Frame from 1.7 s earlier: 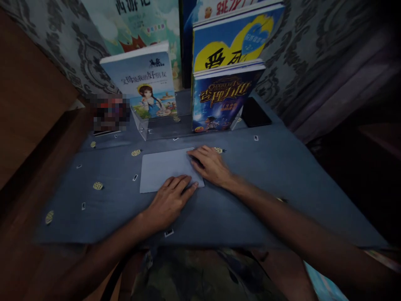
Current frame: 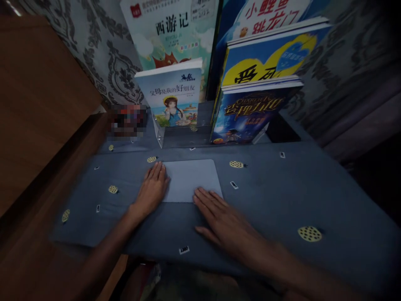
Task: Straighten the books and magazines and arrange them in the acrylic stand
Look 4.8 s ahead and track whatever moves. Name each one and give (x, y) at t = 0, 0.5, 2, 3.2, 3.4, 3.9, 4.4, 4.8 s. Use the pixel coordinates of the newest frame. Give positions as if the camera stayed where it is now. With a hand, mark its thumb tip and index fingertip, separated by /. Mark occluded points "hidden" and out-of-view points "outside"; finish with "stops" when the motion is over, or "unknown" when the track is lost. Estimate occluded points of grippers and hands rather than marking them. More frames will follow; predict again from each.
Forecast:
gray-blue notebook: (189, 181) (184, 181) (188, 181) (190, 181) (192, 170) (199, 182) (199, 186) (199, 186)
left hand: (166, 177)/(165, 166) (167, 179)/(166, 167) (206, 186)/(199, 163) (182, 188)/(187, 189) (176, 165)/(178, 174) (177, 163)/(176, 160) (179, 179)/(182, 171) (179, 180)/(180, 173)
right hand: (196, 224)/(188, 197) (191, 184)/(191, 164) (203, 169)/(193, 158) (210, 167)/(210, 183) (222, 166)/(214, 173) (214, 168)/(211, 161) (215, 167)/(214, 154) (179, 178)/(172, 166)

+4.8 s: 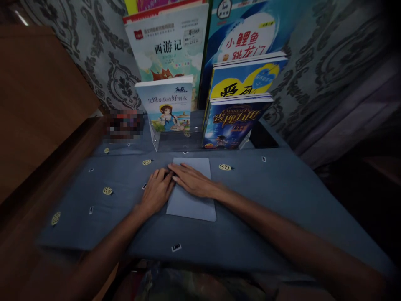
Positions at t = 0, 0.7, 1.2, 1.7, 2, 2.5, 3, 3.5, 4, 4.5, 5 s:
gray-blue notebook: (191, 186) (191, 186) (191, 186) (190, 187) (190, 186) (190, 187) (189, 168) (186, 194) (186, 193) (185, 193) (182, 189)
left hand: (172, 181)/(173, 175) (174, 181)/(176, 170) (186, 212)/(186, 182) (215, 239)/(219, 210) (179, 186)/(177, 169) (180, 178)/(180, 173) (170, 175)/(174, 167) (168, 203)/(178, 201) (168, 204)/(179, 196) (172, 186)/(171, 174) (164, 177)/(165, 173)
right hand: (173, 178)/(166, 167) (193, 175)/(191, 161) (195, 174)/(193, 161) (200, 174)/(196, 163) (204, 183)/(202, 170) (203, 183)/(202, 166) (213, 170)/(205, 168) (180, 192)/(166, 184) (187, 181)/(186, 166) (192, 220)/(190, 192) (194, 183)/(191, 172)

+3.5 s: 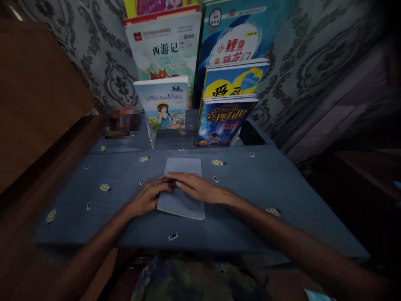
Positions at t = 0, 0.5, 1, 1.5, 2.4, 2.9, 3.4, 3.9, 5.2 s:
gray-blue notebook: (182, 186) (182, 186) (182, 186) (178, 181) (159, 92) (164, 106) stops
left hand: (165, 195)/(176, 193) (166, 196)/(176, 189) (169, 179)/(168, 169) (162, 171)/(163, 168) (147, 101)/(145, 106) (151, 110)/(146, 105) (148, 106)/(147, 105) (147, 104)/(148, 106) (146, 113)/(145, 109)
right hand: (177, 184)/(164, 178) (184, 176)/(183, 162) (189, 212)/(186, 186) (190, 175)/(187, 167) (184, 95)/(180, 99) (184, 106)/(183, 100) (182, 114)/(184, 100) (182, 114)/(183, 100) (182, 118)/(183, 103)

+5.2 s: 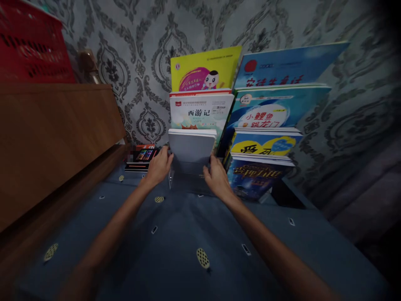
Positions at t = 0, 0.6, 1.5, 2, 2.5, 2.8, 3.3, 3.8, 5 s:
black book with colorful pictures: (142, 155) (142, 155) (130, 205) (194, 228) stops
left hand: (170, 155)/(169, 151) (153, 163)/(147, 154) (137, 217)/(139, 204) (217, 257)/(208, 231) (182, 222)/(184, 211) (174, 218)/(177, 206) (175, 216)/(178, 205) (161, 236)/(171, 226) (219, 275)/(226, 259)
right hand: (204, 166)/(206, 151) (206, 199)/(205, 179) (201, 228)/(191, 220) (216, 216)/(208, 207) (215, 223)/(207, 210) (192, 228)/(182, 211) (210, 218)/(205, 203) (210, 218)/(206, 204) (215, 224)/(208, 208)

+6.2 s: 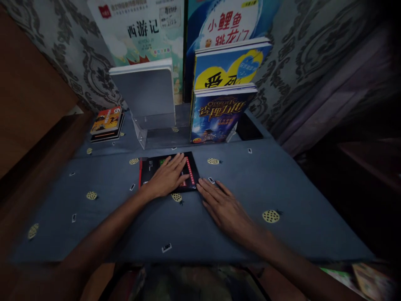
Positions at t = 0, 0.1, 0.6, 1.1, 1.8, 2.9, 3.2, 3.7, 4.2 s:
black book with colorful pictures: (168, 173) (168, 174) (169, 173) (169, 174) (178, 186) stops
left hand: (188, 176)/(187, 159) (179, 174)/(176, 157) (160, 174)/(160, 160) (163, 172)/(160, 158) (165, 187)/(158, 185) (169, 172)/(169, 162) (172, 185)/(174, 174) (182, 181)/(183, 171) (185, 184)/(187, 173)
right hand: (204, 201)/(192, 185) (204, 201)/(192, 186) (151, 186)/(152, 166) (184, 170)/(182, 155) (199, 170)/(197, 168) (190, 179)/(192, 167) stops

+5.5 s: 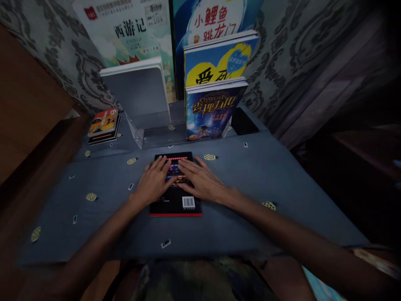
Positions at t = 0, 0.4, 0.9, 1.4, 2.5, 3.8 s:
black book with colorful pictures: (175, 183) (174, 183) (175, 182) (173, 186) (174, 173) (171, 182)
left hand: (175, 176)/(171, 161) (176, 176)/(171, 161) (192, 194)/(194, 175) (192, 235)/(201, 211) (159, 200)/(166, 191) (155, 184)/(155, 167)
right hand: (180, 183)/(175, 166) (184, 173)/(182, 156) (189, 166)/(183, 153) (187, 172)/(184, 156) (160, 172)/(152, 164) (166, 166)/(164, 153)

